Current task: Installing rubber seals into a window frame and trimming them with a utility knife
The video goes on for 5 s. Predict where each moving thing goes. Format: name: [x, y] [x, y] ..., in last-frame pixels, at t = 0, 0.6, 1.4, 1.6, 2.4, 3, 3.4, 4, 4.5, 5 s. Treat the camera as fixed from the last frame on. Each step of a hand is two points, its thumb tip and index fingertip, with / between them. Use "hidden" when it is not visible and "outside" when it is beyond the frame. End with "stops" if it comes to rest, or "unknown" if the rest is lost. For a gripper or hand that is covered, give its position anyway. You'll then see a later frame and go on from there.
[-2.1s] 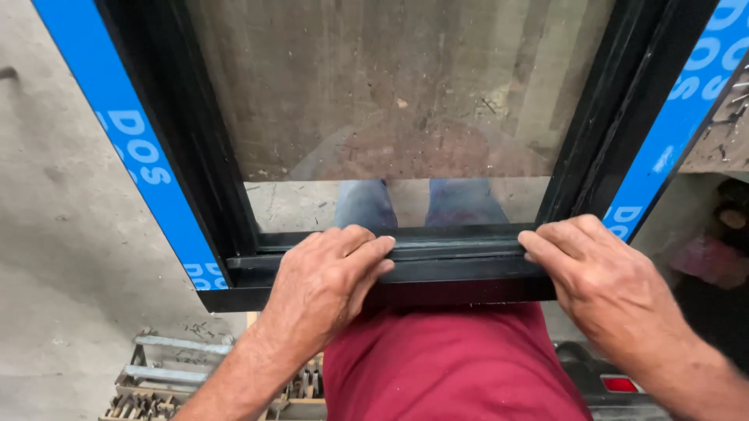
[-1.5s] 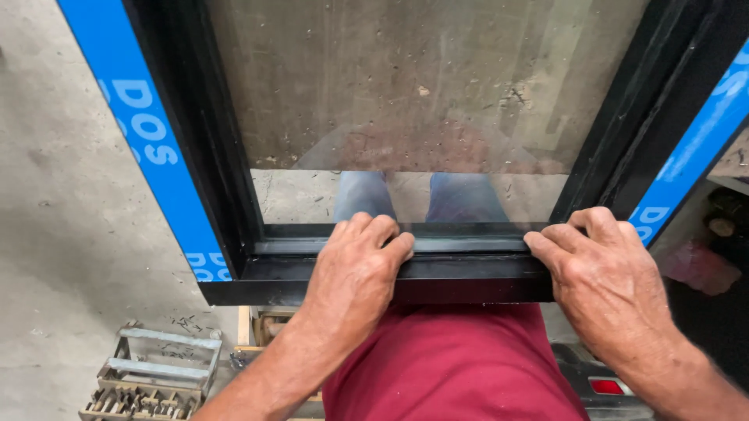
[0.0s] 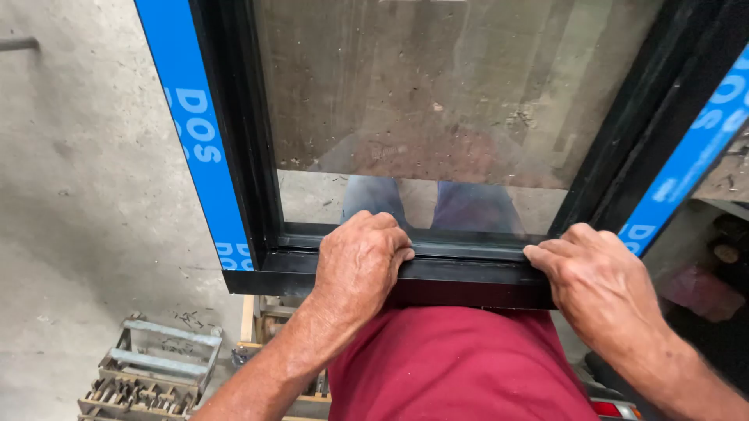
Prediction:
black rubber seal strip: [424, 246] [428, 247] [429, 248] [429, 248] [428, 247] [430, 245] [428, 245] [432, 255] [428, 254] [427, 260]
left hand: [409, 250]/[402, 252] [408, 252]/[407, 248] [412, 253]/[401, 254] [411, 254]/[401, 253] [410, 253]/[398, 264] [410, 256]/[402, 255] [413, 252]/[399, 263] [427, 283]/[413, 256] [333, 271]/[352, 248] [345, 320]/[292, 279]
right hand: [541, 267]/[538, 270] [560, 266]/[546, 272] [541, 256]/[543, 267] [541, 260]/[546, 270] [546, 265]/[541, 277] [547, 259]/[539, 262] [546, 259]/[539, 268] [551, 267]/[531, 263] [494, 325]/[522, 256] [678, 273]/[734, 236]

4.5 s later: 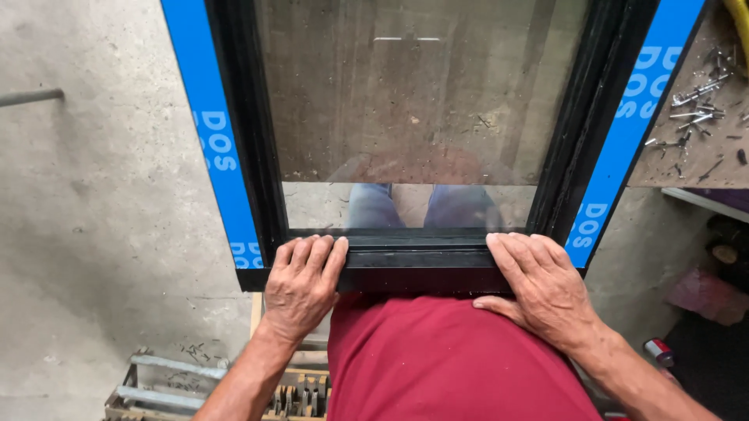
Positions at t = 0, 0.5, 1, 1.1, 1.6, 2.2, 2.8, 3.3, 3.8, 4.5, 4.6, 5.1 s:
black glazed window frame with blue tape: [415, 99] [415, 99] [419, 78] [418, 77] [435, 86] [419, 100] [419, 99] [408, 104] stops
left hand: [327, 259]/[343, 238] [337, 297]/[290, 263] [282, 223]/[257, 204] [281, 225]/[258, 202] [227, 274]/[198, 254] [306, 277]/[322, 251] [330, 296]/[334, 249] [355, 241]/[326, 243] [341, 248]/[334, 245] [341, 247]/[329, 248] stops
right hand: [472, 301]/[491, 237] [621, 239]/[660, 203] [537, 239]/[600, 209] [545, 234]/[587, 215] [545, 226]/[584, 222] [533, 237]/[559, 243] [539, 240]/[562, 240] [511, 230]/[521, 233] [515, 237]/[522, 251] [522, 236]/[518, 246] [518, 234]/[519, 246] [515, 237]/[513, 248]

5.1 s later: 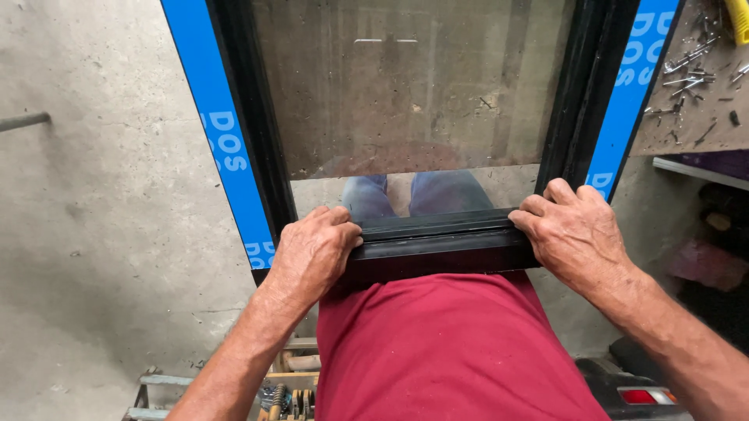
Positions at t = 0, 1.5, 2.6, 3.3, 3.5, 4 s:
black glazed window frame with blue tape: [415, 94] [415, 94] [397, 66] [430, 74] [428, 55] [437, 35]
left hand: [359, 236]/[348, 244] [401, 283]/[361, 238] [511, 274]/[535, 216] [389, 285]/[373, 235] [382, 271]/[366, 239] [274, 139]/[158, 74]
right hand: [528, 214]/[526, 225] [530, 233]/[514, 219] [590, 190]/[584, 178] [581, 185]/[580, 195] [584, 180]/[583, 187] [599, 214]/[572, 226]

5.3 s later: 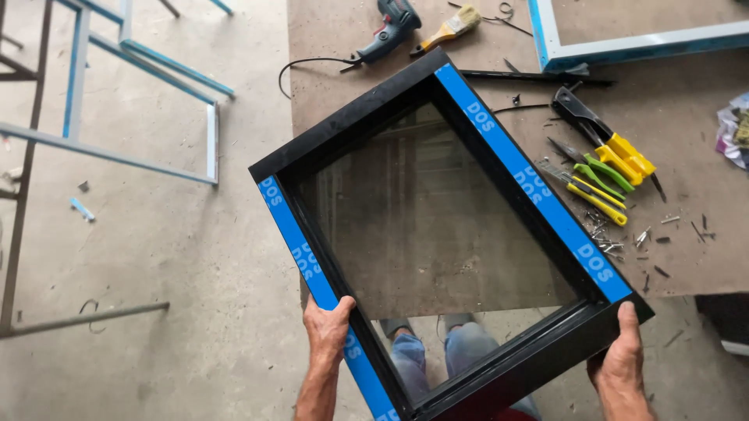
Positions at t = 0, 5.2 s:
black glazed window frame with blue tape: [442, 240] [406, 173]
left hand: [348, 299]/[339, 300] [431, 314]/[404, 332]
right hand: [632, 303]/[612, 290] [506, 250]/[491, 241]

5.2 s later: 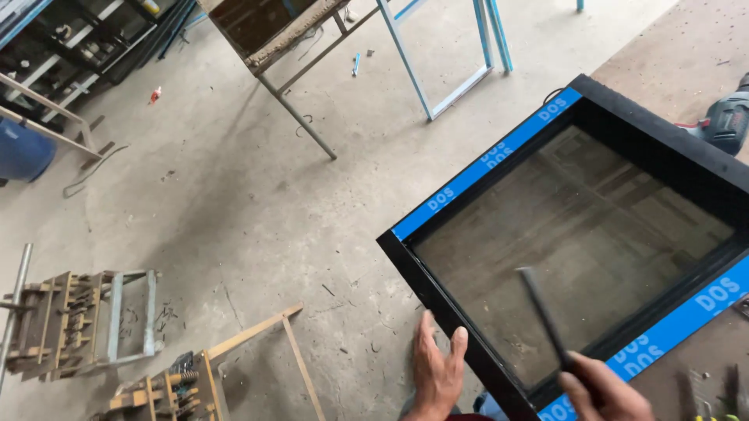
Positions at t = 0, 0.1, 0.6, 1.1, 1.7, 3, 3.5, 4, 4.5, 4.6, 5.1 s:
black rubber seal strip: [559, 349] [502, 360] [424, 349] [424, 352] [450, 344] [454, 358] [463, 363] [484, 362] [467, 367] [469, 371] [482, 368]
left hand: [463, 332]/[435, 321] [462, 336]/[470, 323] [358, 290]/[366, 272] [353, 267]/[355, 249] [414, 297]/[427, 291] [392, 294]/[397, 295] [402, 303]/[407, 307] [437, 346]/[438, 373] [409, 305]/[413, 315] [408, 306]/[412, 316] [418, 301]/[424, 311]
right hand: [568, 374]/[565, 356] [510, 385]/[509, 355] [473, 379]/[454, 395] [461, 382]/[436, 395] [477, 369]/[452, 384] [487, 390]/[474, 401] [491, 396]/[491, 416] [512, 396]/[486, 406] [497, 394]/[472, 412] [496, 395]/[472, 412] [513, 399]/[489, 413]

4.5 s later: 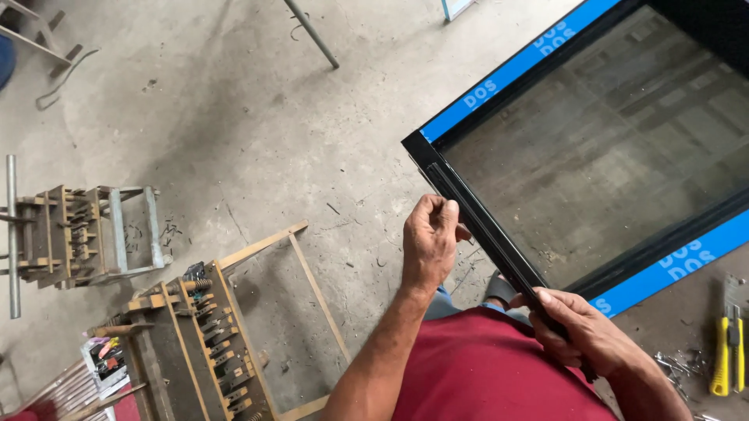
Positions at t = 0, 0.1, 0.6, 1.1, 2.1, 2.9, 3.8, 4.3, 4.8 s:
black rubber seal strip: [511, 267] [512, 271] [527, 269] [525, 269] [528, 296] [553, 291] [550, 298] [555, 306] [531, 247]
left hand: [453, 201]/[456, 213] [451, 204]/[453, 215] [464, 197]/[470, 208] [400, 196]/[414, 217] [448, 225]/[444, 252] [474, 209]/[471, 204] [463, 215]/[467, 209] [457, 223]/[464, 222] [529, 223]/[537, 228]
right hand: [539, 294]/[508, 311] [538, 295]/[508, 310] [550, 300]/[522, 312] [559, 297]/[531, 313] [572, 317]/[544, 338] [593, 327]/[566, 353] [585, 331]/[560, 352] [586, 333]/[559, 357] [554, 275]/[521, 295]

